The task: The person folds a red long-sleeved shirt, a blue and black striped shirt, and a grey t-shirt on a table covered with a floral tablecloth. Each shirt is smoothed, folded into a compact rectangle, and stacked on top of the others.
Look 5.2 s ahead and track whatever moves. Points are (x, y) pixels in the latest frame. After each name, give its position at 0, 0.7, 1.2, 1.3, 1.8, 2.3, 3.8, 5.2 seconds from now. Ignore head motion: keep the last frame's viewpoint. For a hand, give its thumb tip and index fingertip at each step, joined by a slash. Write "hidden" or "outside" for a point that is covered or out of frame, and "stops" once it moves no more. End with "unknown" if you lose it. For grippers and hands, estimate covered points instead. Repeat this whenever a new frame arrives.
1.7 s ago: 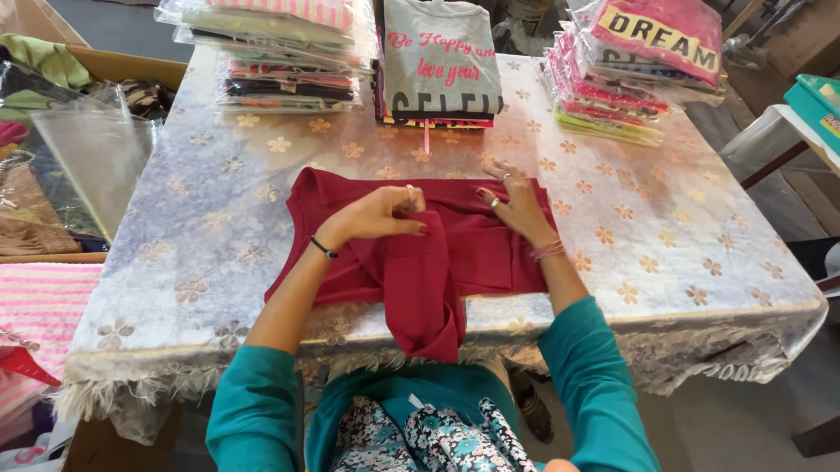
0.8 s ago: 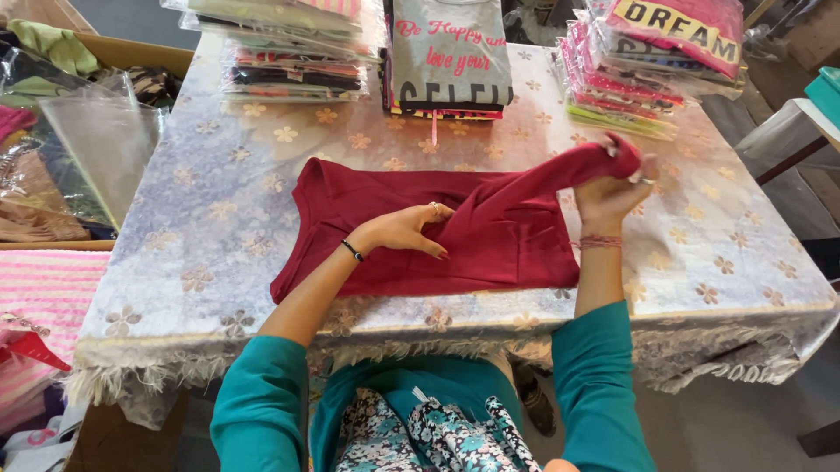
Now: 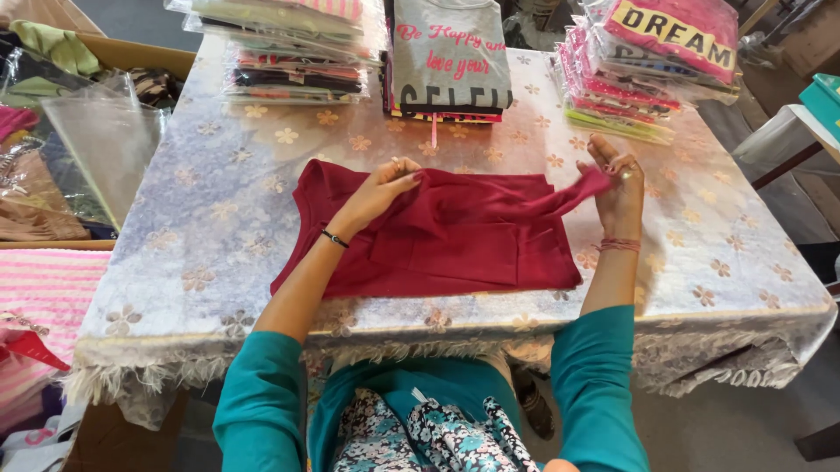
left hand: (418, 178)/(421, 183) (433, 204)/(441, 201) (424, 185)/(426, 186) (420, 180)/(422, 180) (421, 190)/(421, 187) (435, 260)/(438, 254) (369, 208)/(374, 204) (448, 229)/(445, 194)
right hand: (625, 160)/(618, 167) (466, 219)/(456, 189) (545, 176)/(553, 171) (535, 180)/(553, 176) (595, 166)/(603, 160) (610, 154)/(616, 154) (626, 178)/(622, 179) (552, 185)/(566, 203)

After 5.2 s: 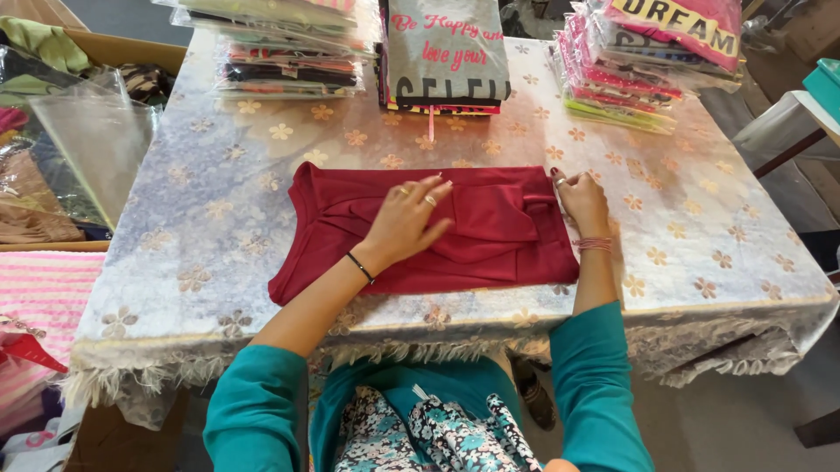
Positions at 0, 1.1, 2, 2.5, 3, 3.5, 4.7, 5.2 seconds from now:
dark red long-sleeved shirt: (427, 233) (418, 224) (420, 225) (421, 225) (421, 226) (419, 225) (416, 221) (379, 234)
left hand: (447, 219)/(443, 184) (538, 194)/(537, 186) (543, 222)/(536, 179) (561, 209)/(532, 160) (560, 204)/(534, 159) (560, 208)/(538, 166) (545, 179)/(525, 147) (320, 129)/(367, 160)
right hand: (552, 172)/(567, 191) (557, 187)/(559, 210) (545, 182)/(544, 200) (539, 186)/(538, 183) (543, 189)/(545, 174) (550, 187)/(567, 165) (545, 179)/(544, 163) (390, 163)/(385, 129)

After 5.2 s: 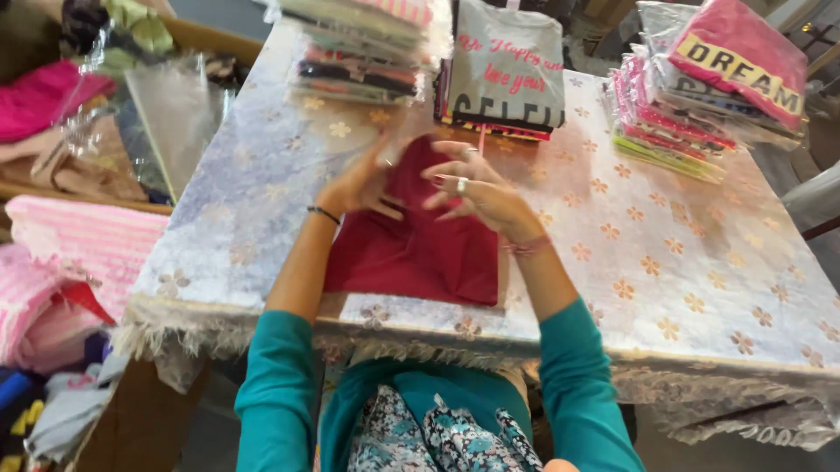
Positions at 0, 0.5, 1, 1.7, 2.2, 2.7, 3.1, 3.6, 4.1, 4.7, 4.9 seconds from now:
dark red long-sleeved shirt: (417, 243) (407, 237) (398, 224) (403, 227) (416, 204) (484, 213) (482, 222) (480, 225) (486, 224) (485, 231) (485, 234)
left hand: (380, 137)/(416, 172) (387, 180)/(386, 161) (368, 182)/(361, 165) (372, 182)/(351, 174) (376, 155)/(395, 124) (427, 119)/(429, 122) (415, 170)/(396, 186) (428, 187)/(404, 189) (419, 263)/(413, 236) (427, 272)/(421, 258) (501, 235)/(509, 201)
right hand: (443, 176)/(442, 144) (417, 204)/(416, 186) (375, 284)/(368, 257) (362, 281)/(347, 251) (409, 246)/(391, 224) (535, 181)/(532, 176) (534, 209)/(548, 216) (543, 243)/(544, 240) (553, 261)/(559, 249) (558, 274)/(572, 261) (523, 224)/(529, 195)

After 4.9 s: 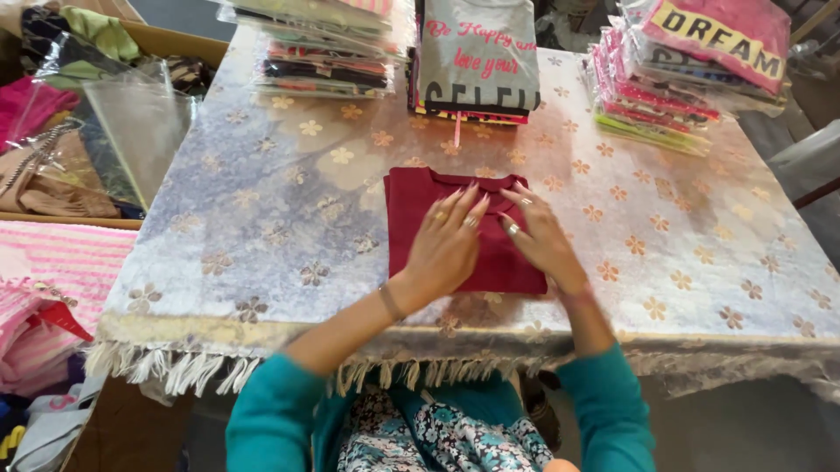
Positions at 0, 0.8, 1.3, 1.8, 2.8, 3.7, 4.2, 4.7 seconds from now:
dark red long-sleeved shirt: (462, 232) (462, 235) (472, 232) (511, 194) (503, 16) stops
pink and white striped garment: (18, 334) (18, 334) (18, 334) (18, 334) (18, 334) (18, 334) (18, 334) outside
left hand: (477, 234)/(483, 198) (417, 213)/(391, 211) (431, 230)/(412, 178) (449, 215)/(470, 161) (459, 61)/(458, 34) (454, 135)/(440, 110) (410, 161)/(393, 134) (2, 283)/outside
right hand: (501, 217)/(506, 188) (513, 222)/(530, 232) (511, 226)/(532, 189) (548, 233)/(543, 186) (554, 66)/(550, 59) (540, 130)/(545, 114) (516, 165)/(521, 141) (511, 169)/(511, 160)

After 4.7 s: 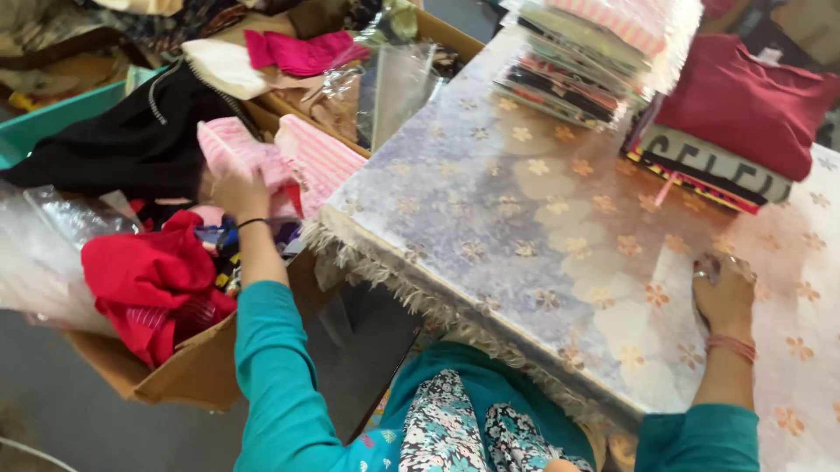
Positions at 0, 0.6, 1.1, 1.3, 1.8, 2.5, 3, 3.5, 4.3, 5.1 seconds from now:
blue and black striped shirt: (220, 240) (220, 237) (236, 217) (269, 160) (595, 216) (693, 232) (634, 224) (632, 218) (728, 211) (602, 280)
pink and white striped garment: (239, 152) (272, 169) stops
left hand: (268, 165)/(238, 149) (199, 204)/(168, 216) (219, 179)/(225, 180) (245, 102)/(254, 115) (707, 280)/(702, 271) (600, 157)/(605, 159) (579, 154)/(549, 143) (555, 188)/(539, 177) (637, 81)/(649, 75) (474, 231)/(479, 214)
right hand: (699, 267)/(704, 257) (712, 279)/(718, 266) (720, 280)/(727, 268) (716, 276)/(720, 265) (661, 275)/(671, 260) outside (760, 261)/(766, 263) (668, 280)/(664, 265) outside (724, 451)/(713, 421)

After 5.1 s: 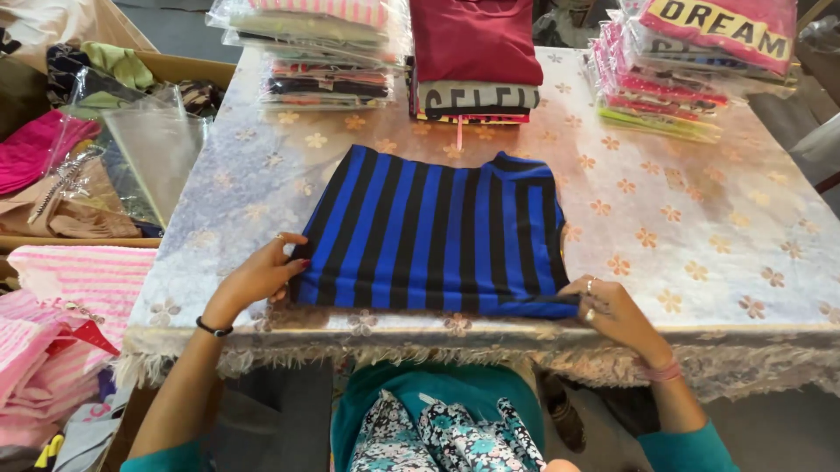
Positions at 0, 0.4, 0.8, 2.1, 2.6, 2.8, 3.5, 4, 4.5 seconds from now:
blue and black striped shirt: (433, 236) (442, 241) (446, 222) (443, 225) (440, 222) (442, 216) (447, 199) stops
left hand: (304, 258)/(302, 239) (358, 144)/(337, 123) (353, 135)/(343, 127) (384, 174)/(367, 148) (396, 306)/(401, 283) (401, 304)/(403, 281) (334, 210)/(339, 210) (322, 224)/(311, 216) (406, 207)/(385, 156)
right hand: (575, 311)/(558, 294) (538, 158)/(553, 151) (536, 142)/(538, 137) (524, 184)/(535, 153) (556, 338)/(528, 308) (556, 320)/(547, 302) (567, 230)/(558, 227) (569, 256)/(573, 238) (522, 196)/(523, 162)

